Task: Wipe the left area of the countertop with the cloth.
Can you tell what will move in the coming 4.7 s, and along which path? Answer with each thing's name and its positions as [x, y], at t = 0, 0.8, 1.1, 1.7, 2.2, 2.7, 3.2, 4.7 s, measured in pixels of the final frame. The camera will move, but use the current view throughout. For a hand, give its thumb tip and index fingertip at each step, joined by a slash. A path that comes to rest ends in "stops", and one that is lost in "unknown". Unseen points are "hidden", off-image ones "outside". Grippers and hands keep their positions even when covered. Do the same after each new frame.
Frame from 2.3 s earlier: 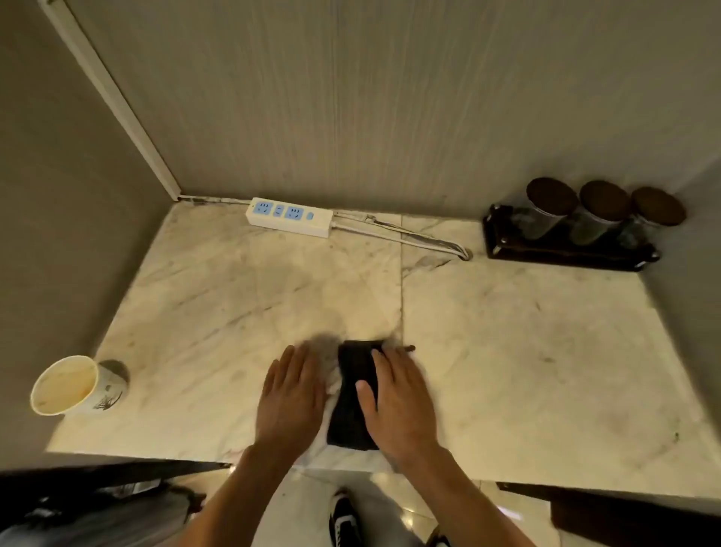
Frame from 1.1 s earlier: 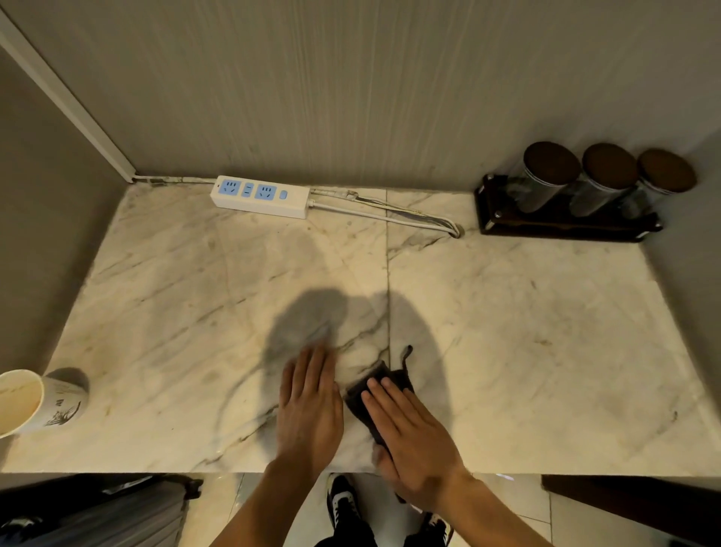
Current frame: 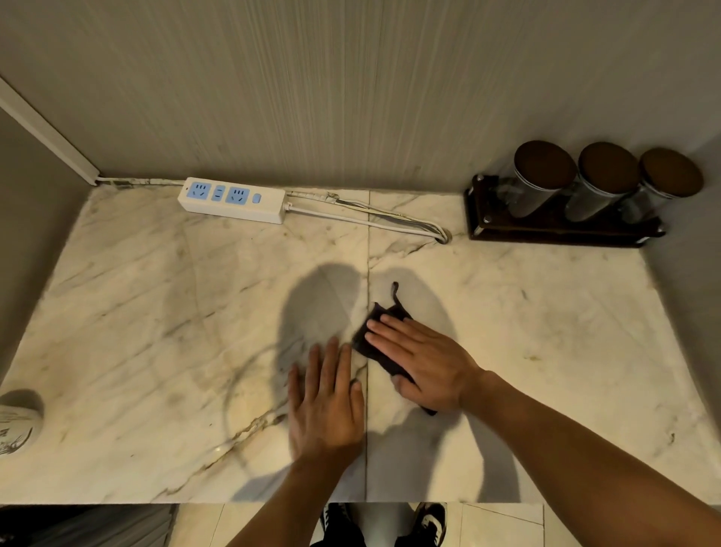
dark folded cloth: [403, 355] [398, 278] [413, 274] [428, 322] [433, 379] [441, 429] [459, 448] [468, 320]
left hand: [355, 380]/[342, 346] [355, 383]/[343, 347] [354, 385]/[344, 349] [354, 383]/[342, 344] [353, 382]/[341, 344] [360, 382]/[347, 344] [390, 381]/[378, 348] [399, 381]/[386, 349]
right hand: [391, 369]/[370, 324] [378, 280]/[383, 240] [394, 266]/[419, 234] [412, 312]/[447, 288] [413, 371]/[450, 347] [415, 422]/[444, 385] [438, 463]/[440, 406] [452, 333]/[437, 291]

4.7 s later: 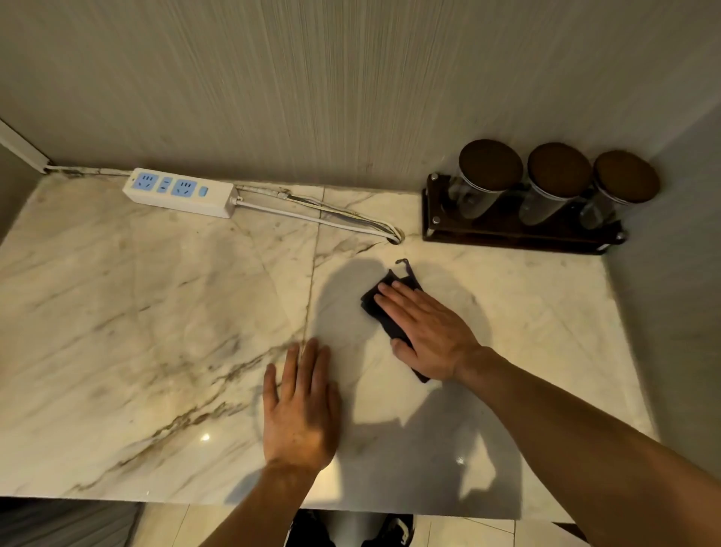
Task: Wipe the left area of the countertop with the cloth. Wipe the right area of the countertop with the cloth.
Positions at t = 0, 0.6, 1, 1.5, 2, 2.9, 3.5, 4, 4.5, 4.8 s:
dark folded cloth: [409, 324] [422, 288] [431, 293] [436, 325] [438, 381] [458, 456] [489, 440] [485, 376] [480, 313] [488, 295]
left hand: [330, 384]/[322, 350] [329, 387]/[322, 351] [329, 386]/[322, 351] [330, 384]/[323, 350] [331, 384]/[321, 349] [370, 386]/[359, 350] [398, 379]/[382, 344] stops
right hand: [392, 336]/[380, 292] [398, 283]/[414, 246] [415, 283]/[446, 256] [420, 318]/[454, 292] [423, 372]/[457, 346] [436, 467]/[441, 412] [473, 454]/[447, 403] [468, 390]/[446, 344] [460, 318]/[454, 275] [465, 291]/[476, 252]

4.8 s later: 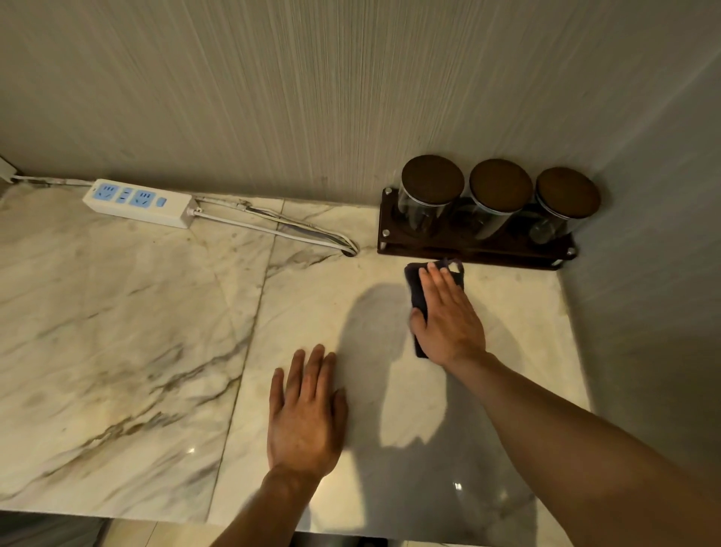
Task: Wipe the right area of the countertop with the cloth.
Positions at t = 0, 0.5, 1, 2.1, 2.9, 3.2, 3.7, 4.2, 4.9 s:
dark folded cloth: [437, 308] [451, 309] [456, 342] [467, 469] [497, 461] [495, 414] [496, 361] [500, 315] [525, 318]
left hand: [338, 390]/[327, 355] [338, 392]/[327, 357] [337, 390]/[327, 355] [339, 391]/[335, 358] [409, 404]/[392, 363] [412, 402]/[394, 360] [408, 402]/[392, 365] stops
right hand: [414, 304]/[426, 265] [435, 299]/[466, 275] [444, 333]/[479, 310] [446, 459]/[474, 417] [478, 471]/[461, 414] [478, 426]/[461, 373] [477, 368]/[465, 322] [479, 314]/[485, 273] [508, 308]/[544, 287]

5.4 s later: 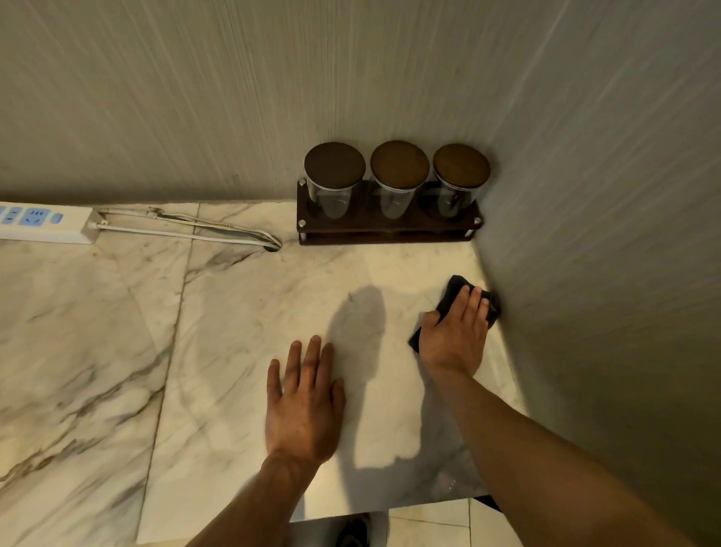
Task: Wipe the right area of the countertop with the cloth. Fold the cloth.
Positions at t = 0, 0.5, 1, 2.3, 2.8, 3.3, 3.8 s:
dark folded cloth: [454, 319] [468, 372] [485, 433] outside outside [49, 503] [90, 454]
left hand: [335, 381]/[323, 347] [336, 381]/[324, 348] [340, 383]/[328, 344] [257, 523]/[269, 478] outside outside [44, 497]/[32, 509]
right hand: [439, 310]/[472, 287] [455, 364]/[490, 341] [471, 426]/[510, 401] outside [143, 536]/outside [102, 460]/[94, 444] [113, 401]/[111, 388]

